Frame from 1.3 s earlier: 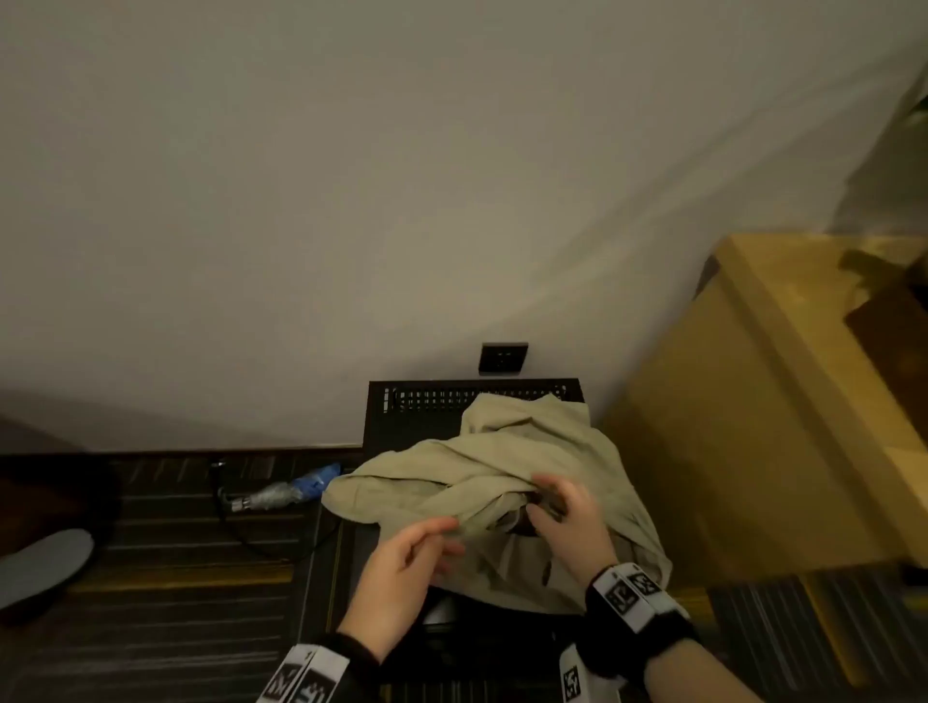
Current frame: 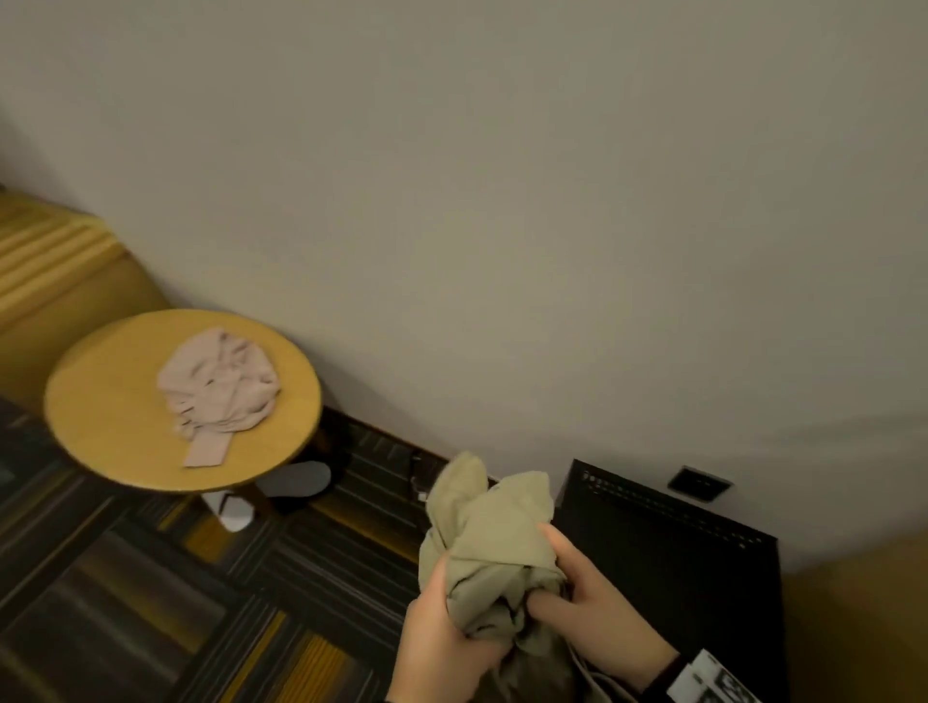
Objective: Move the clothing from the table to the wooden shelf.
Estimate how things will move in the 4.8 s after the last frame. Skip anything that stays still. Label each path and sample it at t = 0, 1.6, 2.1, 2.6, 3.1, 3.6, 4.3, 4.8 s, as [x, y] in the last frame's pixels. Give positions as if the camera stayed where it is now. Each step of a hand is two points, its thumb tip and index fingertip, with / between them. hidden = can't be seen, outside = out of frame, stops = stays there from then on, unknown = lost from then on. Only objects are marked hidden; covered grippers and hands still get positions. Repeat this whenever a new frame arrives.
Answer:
green zip-up coat: [493, 558] hidden hidden outside outside outside outside outside
pink garment: [218, 387] hidden hidden outside outside outside outside outside

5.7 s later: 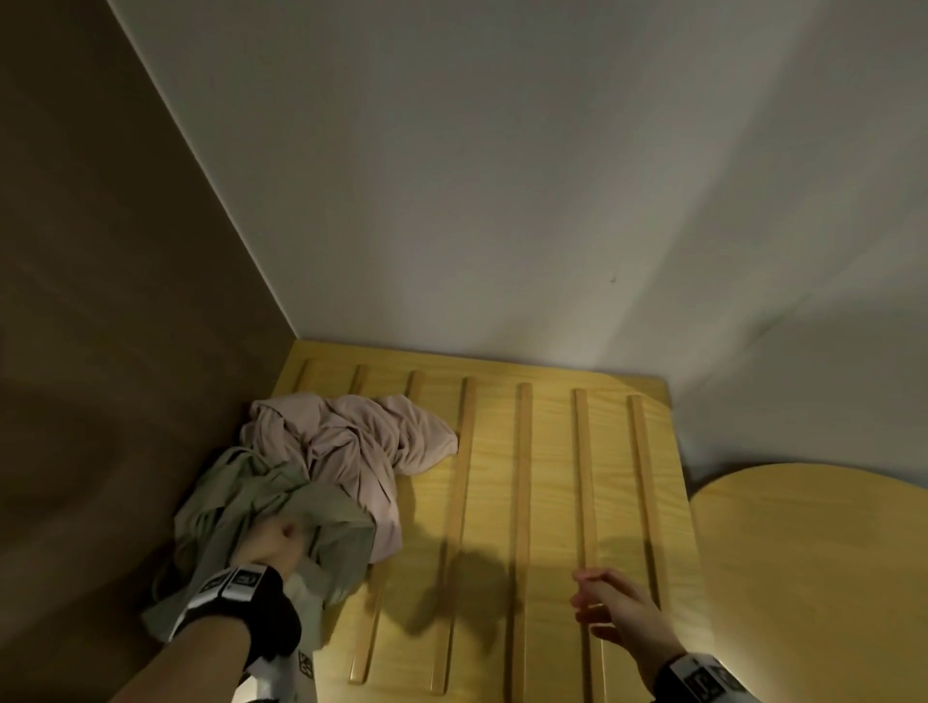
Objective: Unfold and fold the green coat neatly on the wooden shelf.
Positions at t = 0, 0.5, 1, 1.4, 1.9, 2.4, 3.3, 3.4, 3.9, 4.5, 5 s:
green zip-up coat: [268, 522] [250, 511] [243, 458] [286, 501] [361, 501] [431, 547] [503, 522] [511, 533] [414, 524] [423, 522] [430, 514]
left hand: [300, 533]/[289, 527] [281, 396]/[294, 401] [127, 350]/[145, 299] [281, 544]/[234, 446] [293, 473]/[308, 415] [453, 502]/[487, 410] [519, 552]/[498, 476] [509, 521]/[496, 477] [507, 544]/[518, 509] [366, 615]/[368, 561] [415, 591]/[414, 579]
right hand: [577, 584]/[569, 585] [420, 542]/[418, 485] [309, 452]/[304, 422] [286, 448]/[245, 437] [510, 468]/[480, 476] [414, 451]/[402, 427] [592, 363]/[561, 371] [590, 358]/[566, 362] [497, 554]/[465, 513] [498, 532]/[492, 554] [505, 555]/[495, 534]

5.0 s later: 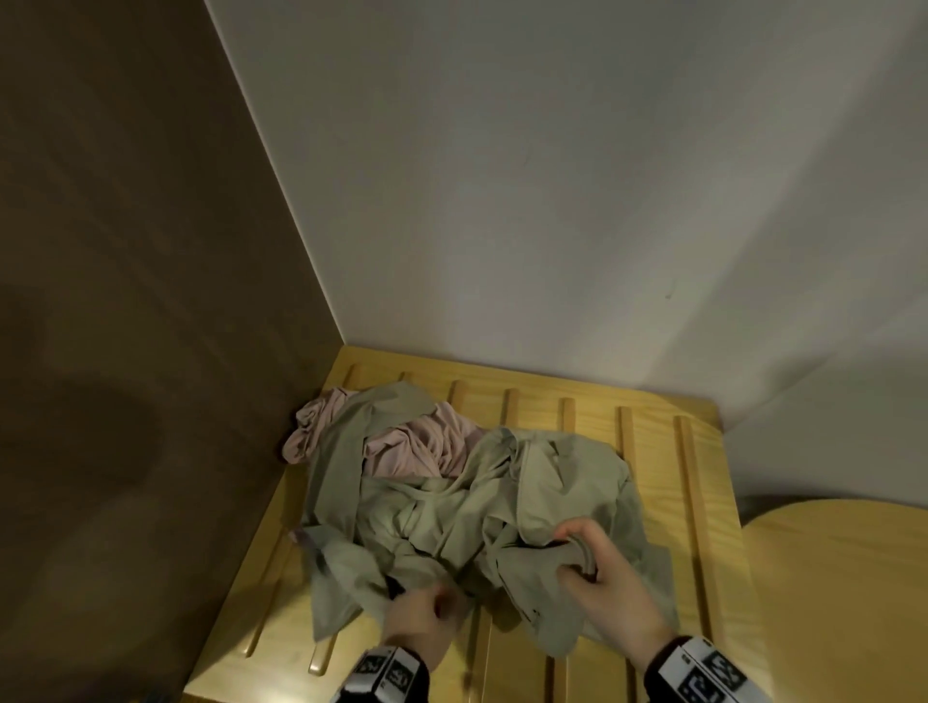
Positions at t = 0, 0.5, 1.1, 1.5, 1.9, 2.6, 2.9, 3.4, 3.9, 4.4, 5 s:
green zip-up coat: [478, 522] [474, 521] [544, 513] [582, 510] [546, 501] [623, 646] [622, 631] [637, 676] [629, 676] [611, 686] [605, 681]
left hand: [458, 601]/[456, 589] [466, 427]/[474, 377] [499, 319]/[470, 187] [538, 489]/[566, 497] [456, 408]/[476, 419] [615, 445]/[650, 419] [599, 446]/[578, 469] [669, 504]/[648, 465] [626, 524]/[631, 517] [592, 481]/[639, 493] [609, 488]/[615, 449]
right hand: [557, 568]/[548, 546] [474, 537]/[488, 498] [576, 446]/[546, 459] [646, 352]/[608, 367] [631, 396]/[634, 361] [605, 478]/[615, 390] [680, 445]/[670, 392] [691, 459]/[706, 461] [649, 479]/[649, 481] [624, 487]/[634, 484] [637, 486]/[647, 481]

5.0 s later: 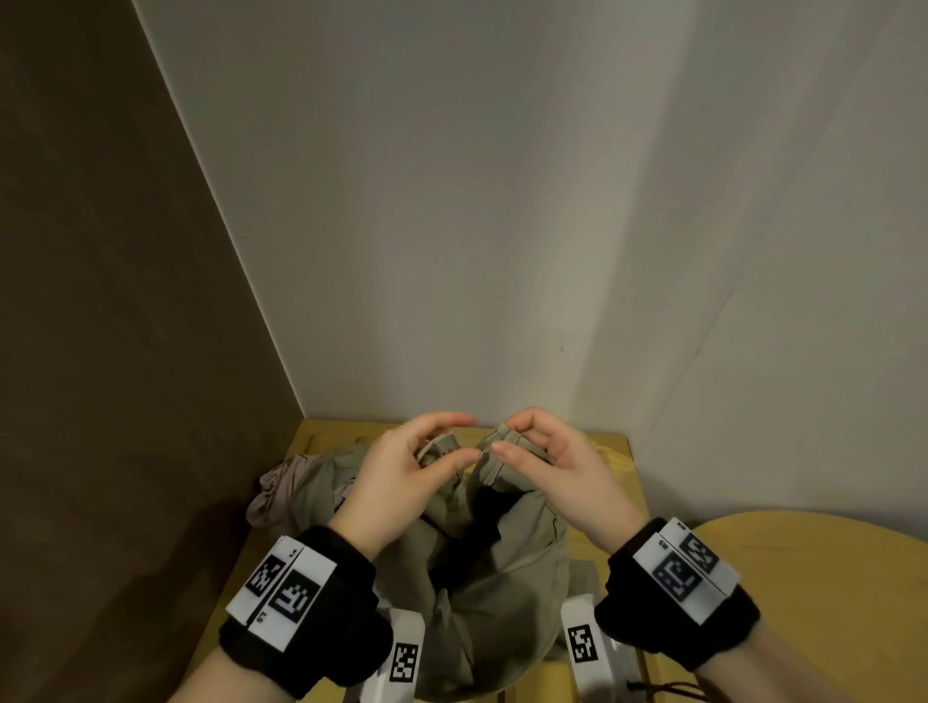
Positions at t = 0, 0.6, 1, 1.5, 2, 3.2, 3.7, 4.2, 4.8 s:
green zip-up coat: [478, 573] [485, 563] [490, 563] [488, 569] [487, 571] [508, 548] [524, 563] [536, 546] [501, 537]
left hand: [474, 450]/[477, 425] [433, 439]/[444, 408] [473, 444]/[461, 464] [474, 451]/[460, 471] [476, 456]/[469, 470] [516, 423]/[505, 428] [529, 427]/[529, 433] [489, 441]/[484, 457] [476, 430]/[471, 434]
right hand: [492, 447]/[495, 441] [495, 429]/[498, 429] [496, 431]/[495, 431] [494, 438]/[492, 437] [487, 453]/[487, 451] [529, 433]/[526, 418] [532, 423]/[541, 444] [579, 409]/[576, 432] [577, 475]/[611, 422]

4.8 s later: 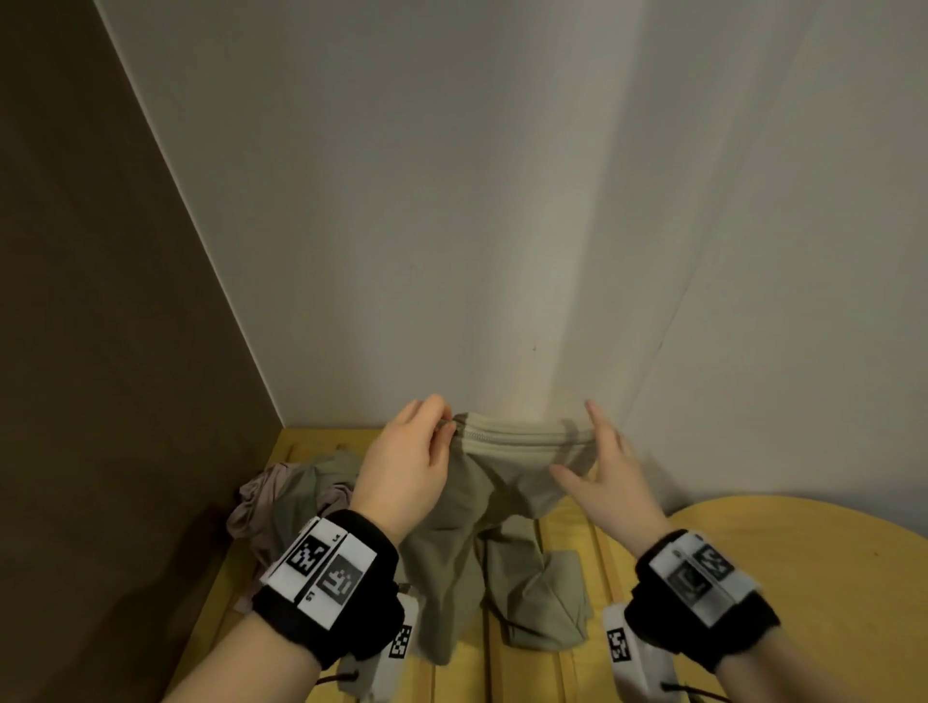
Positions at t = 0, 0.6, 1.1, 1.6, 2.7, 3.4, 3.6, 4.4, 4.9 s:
green zip-up coat: [478, 522] [468, 543] [475, 518] [464, 518] [472, 533] [383, 530] [376, 528] [463, 452] [464, 477]
left hand: [451, 420]/[447, 425] [439, 422]/[431, 426] [368, 365]/[361, 376] [450, 372]/[444, 378] [464, 479]/[471, 481] [345, 390]/[376, 371] [299, 388]/[319, 387] [361, 403]/[349, 407] [380, 405]/[389, 418]
right hand: [548, 461]/[579, 410] [488, 463]/[502, 473] [591, 508]/[603, 519] [455, 415]/[454, 397] [473, 475]/[473, 481] [410, 502]/[391, 489] [435, 449]/[443, 449] [571, 372]/[590, 365] [597, 417]/[613, 397]

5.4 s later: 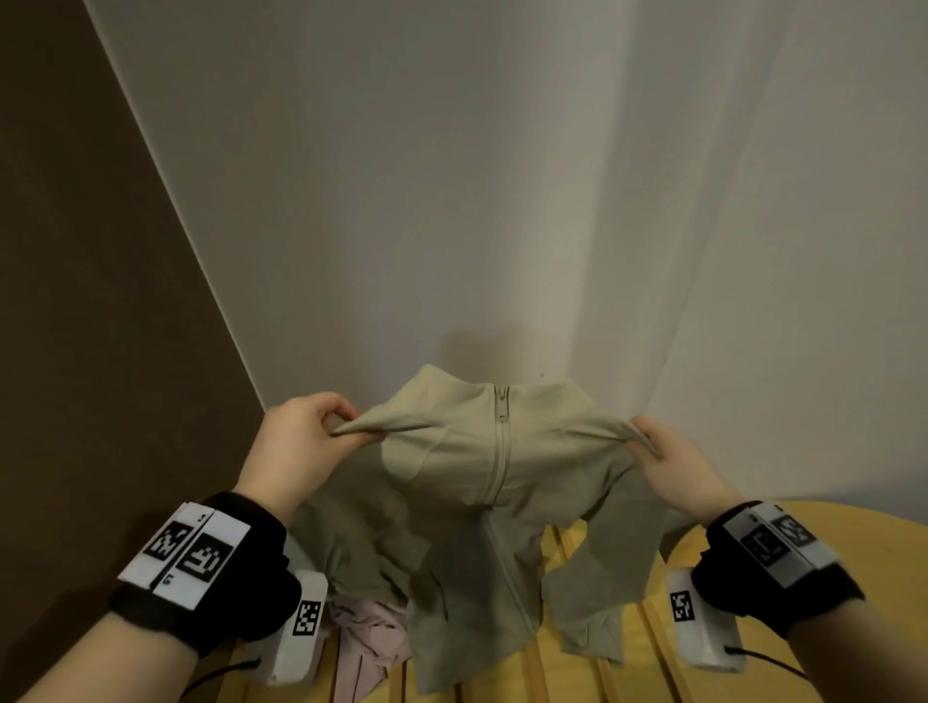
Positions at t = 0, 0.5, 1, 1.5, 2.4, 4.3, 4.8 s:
green zip-up coat: [486, 507] [587, 552] outside [615, 685] [525, 540] [535, 625] [534, 637]
left hand: [378, 433]/[357, 433] [391, 429]/[418, 415] [401, 567]/[431, 528] [422, 551]/[432, 531] [430, 444]/[431, 465] outside unknown
right hand: [626, 440]/[621, 447] [772, 432]/[758, 412] outside [732, 527]/[727, 524] [576, 434]/[585, 450] [693, 676]/[680, 658] outside

